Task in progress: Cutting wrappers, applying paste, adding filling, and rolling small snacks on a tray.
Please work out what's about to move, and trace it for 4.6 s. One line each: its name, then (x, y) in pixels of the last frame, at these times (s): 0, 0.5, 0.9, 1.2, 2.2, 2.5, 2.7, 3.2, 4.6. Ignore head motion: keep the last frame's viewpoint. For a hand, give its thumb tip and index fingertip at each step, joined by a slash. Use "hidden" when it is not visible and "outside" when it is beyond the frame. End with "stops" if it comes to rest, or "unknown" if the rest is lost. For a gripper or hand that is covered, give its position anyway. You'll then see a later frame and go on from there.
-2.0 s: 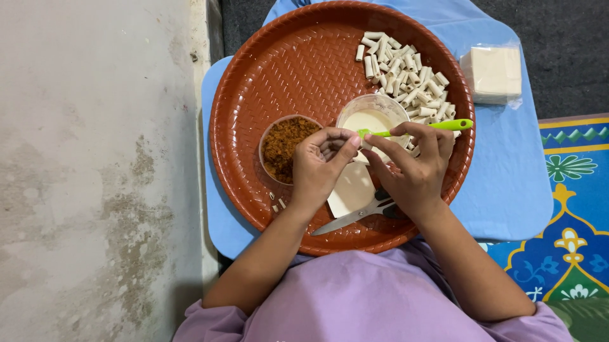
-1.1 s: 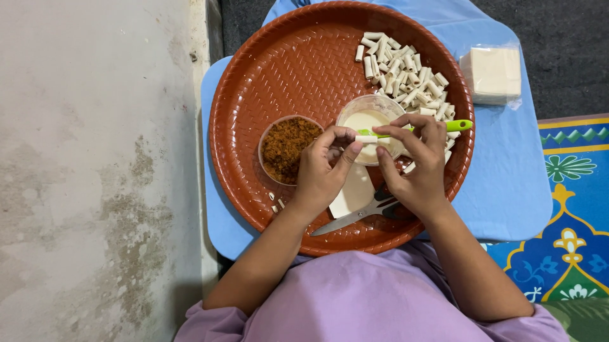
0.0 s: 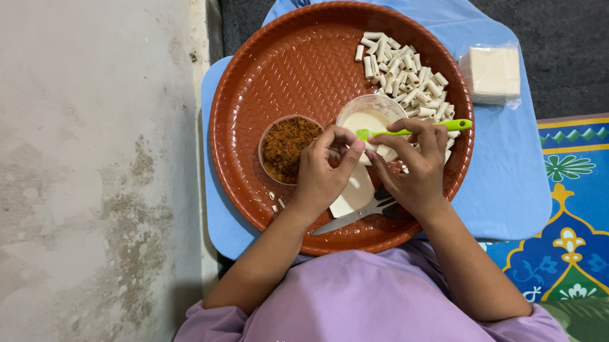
small white rolled snack: (368, 146) (369, 146) (370, 148) (371, 151) (440, 147) (439, 152) hidden hidden hidden
white square wrapper sheet: (354, 192) (354, 192) (354, 192) (354, 192) (354, 192) (354, 192) (354, 192) (334, 188) (337, 180)
left hand: (363, 144)/(356, 144) (367, 150)/(364, 141) (368, 150)/(364, 144) (369, 151)/(365, 146) (328, 150)/(321, 133) (332, 150)/(328, 144) (350, 148)/(345, 147) (312, 155)/(322, 147) (334, 184)/(336, 170)
right hand: (367, 145)/(372, 137) (370, 146)/(375, 139) (370, 148)/(374, 140) (371, 149)/(375, 143) (443, 155)/(453, 149) (438, 156)/(452, 151) (404, 150)/(401, 142) (346, 185)/(340, 166) (406, 203)/(388, 188)

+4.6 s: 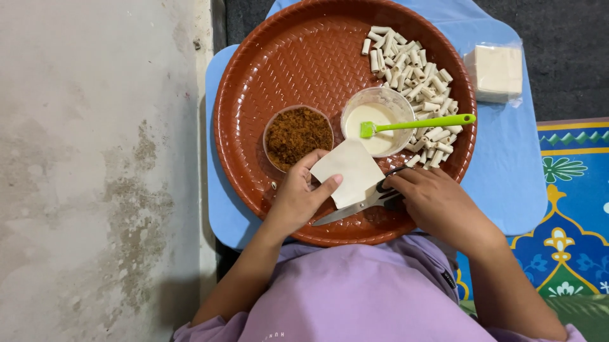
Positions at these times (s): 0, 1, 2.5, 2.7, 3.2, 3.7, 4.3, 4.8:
black-handled scissors: (369, 202) (456, 181) (454, 177) (455, 177) (455, 177) (444, 175) (436, 175) (437, 178)
white square wrapper sheet: (348, 172) (330, 155) (362, 169) (364, 169) (367, 169) (370, 172) (375, 177) (378, 187)
left hand: (340, 178)/(343, 164) (324, 157)/(326, 141) (348, 179)/(348, 142) (348, 179)/(349, 141) (351, 180)/(353, 142) (354, 182)/(356, 144) (358, 185)/(363, 147) (363, 188)/(368, 150)
right hand: (410, 199)/(393, 184) (465, 218)/(464, 182) (465, 221)/(442, 180) (466, 221)/(441, 179) (465, 221)/(446, 184) (454, 215)/(436, 183) (448, 218)/(437, 184) (447, 216)/(445, 194)

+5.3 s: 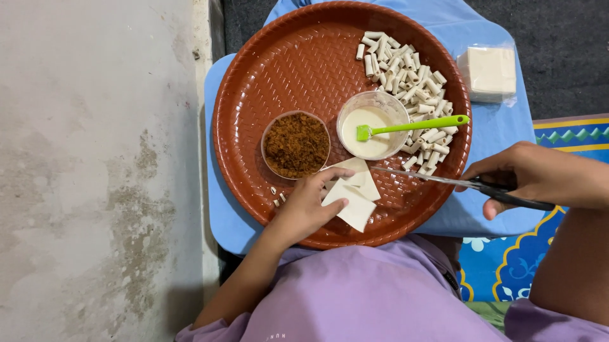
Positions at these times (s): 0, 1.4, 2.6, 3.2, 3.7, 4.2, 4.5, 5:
black-handled scissors: (468, 184) (458, 182) (435, 180) (428, 182) (427, 183) (480, 176) (466, 174) (467, 173)
white square wrapper sheet: (351, 205) (337, 158) (356, 166) (363, 177) (368, 184) (359, 185) (390, 186) (383, 185)
left hand: (341, 206)/(351, 175) (331, 172)/(327, 144) (349, 178)/(350, 150) (358, 185)/(359, 156) (364, 188)/(367, 161) (352, 179)/(358, 159) (385, 190)/(397, 158) (329, 175)/(346, 160)
right hand: (481, 225)/(471, 200) (477, 223)/(452, 191) (452, 218)/(448, 195) (448, 219)/(436, 196) (437, 221)/(438, 203) (492, 223)/(462, 185) (484, 213)/(457, 186) (484, 213)/(459, 186)

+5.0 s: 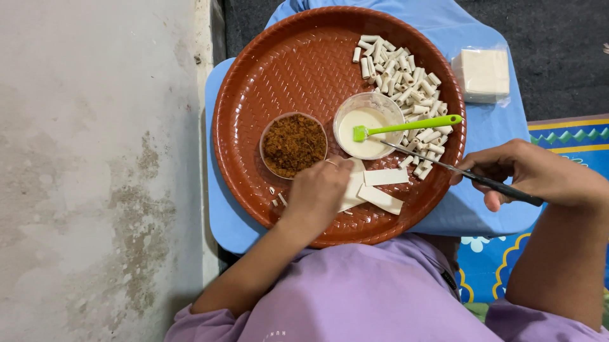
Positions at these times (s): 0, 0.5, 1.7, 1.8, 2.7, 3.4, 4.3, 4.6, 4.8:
black-handled scissors: (466, 174) (462, 177) (457, 177) (456, 176) (448, 180) (431, 127) (438, 152) (455, 177) (450, 182)
white square wrapper sheet: (353, 188) (353, 188) (353, 188) (353, 188) (348, 192) (342, 163) (339, 167) (332, 167) (341, 165)
left hand: (330, 175)/(346, 161) (321, 179)/(332, 160) (349, 188)/(349, 168) (345, 200)/(342, 185) (330, 182)/(343, 160) (341, 179)/(327, 142) (348, 181)/(354, 148) (345, 181)/(351, 148) (345, 182)/(358, 152)
right hand: (483, 213)/(459, 187) (477, 218)/(454, 187) (477, 221)/(449, 187) (479, 212)/(448, 185) (464, 222)/(447, 190) (428, 173)/(419, 150) (454, 192)/(430, 150) (472, 220)/(447, 183) (469, 218)/(440, 188)

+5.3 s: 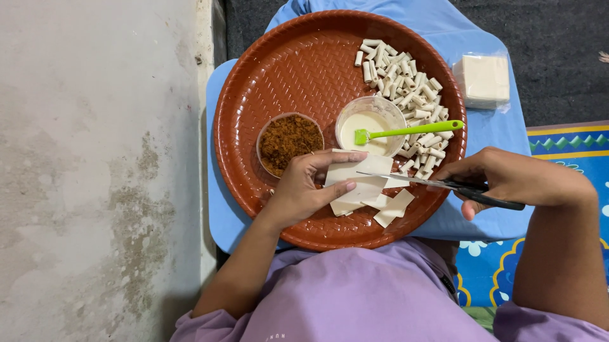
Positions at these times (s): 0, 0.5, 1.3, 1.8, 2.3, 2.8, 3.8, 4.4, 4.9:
black-handled scissors: (443, 185) (442, 184) (431, 185) (430, 187) (468, 182) (457, 183) (437, 183) (423, 182) (422, 184)
white square wrapper sheet: (360, 175) (359, 176) (362, 182) (366, 186) (373, 194) (349, 171) (355, 171) (359, 181) (362, 183)
left hand: (352, 189)/(361, 158) (353, 190)/(362, 159) (360, 195)/(371, 165) (365, 198)/(377, 167) (377, 197)/(382, 171) (348, 183)/(348, 159) (358, 181)/(362, 159) (365, 186)/(369, 162) (367, 187)/(371, 165)
right hand: (458, 223)/(441, 197) (460, 223)/(441, 193) (447, 220)/(435, 199) (444, 223)/(447, 205) (484, 227)/(460, 194) (478, 221)/(449, 190) (453, 222)/(450, 199) (438, 219)/(427, 195) (433, 218)/(418, 194)

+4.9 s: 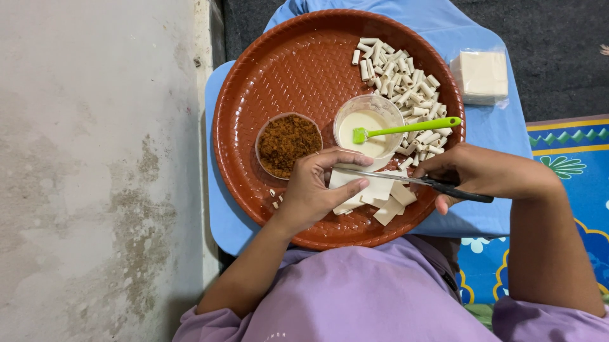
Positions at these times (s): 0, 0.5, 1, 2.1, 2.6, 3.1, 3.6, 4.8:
black-handled scissors: (419, 181) (482, 180) (463, 95) (418, 83) stops
white square wrapper sheet: (359, 181) (356, 188) (344, 184) hidden hidden hidden hidden hidden
narrow white wrapper strip: hidden hidden (337, 190) (255, 120) (266, 129) (289, 150) (279, 144) (292, 130)
left hand: (364, 186)/(368, 164) (360, 190)/(364, 167) (342, 197)/(353, 171) (247, 126)/(248, 124) (260, 132)/(262, 133) (288, 149)/(277, 142) (279, 156)/(277, 140) (295, 146)/(290, 131)
right hand: (432, 215)/(417, 192) (483, 216)/(459, 186) (476, 121)/(484, 92) (339, 160)/(337, 160) (413, 114)/(430, 85) (329, 157)/(331, 149) (330, 158)/(338, 150) (307, 148)/(311, 141)

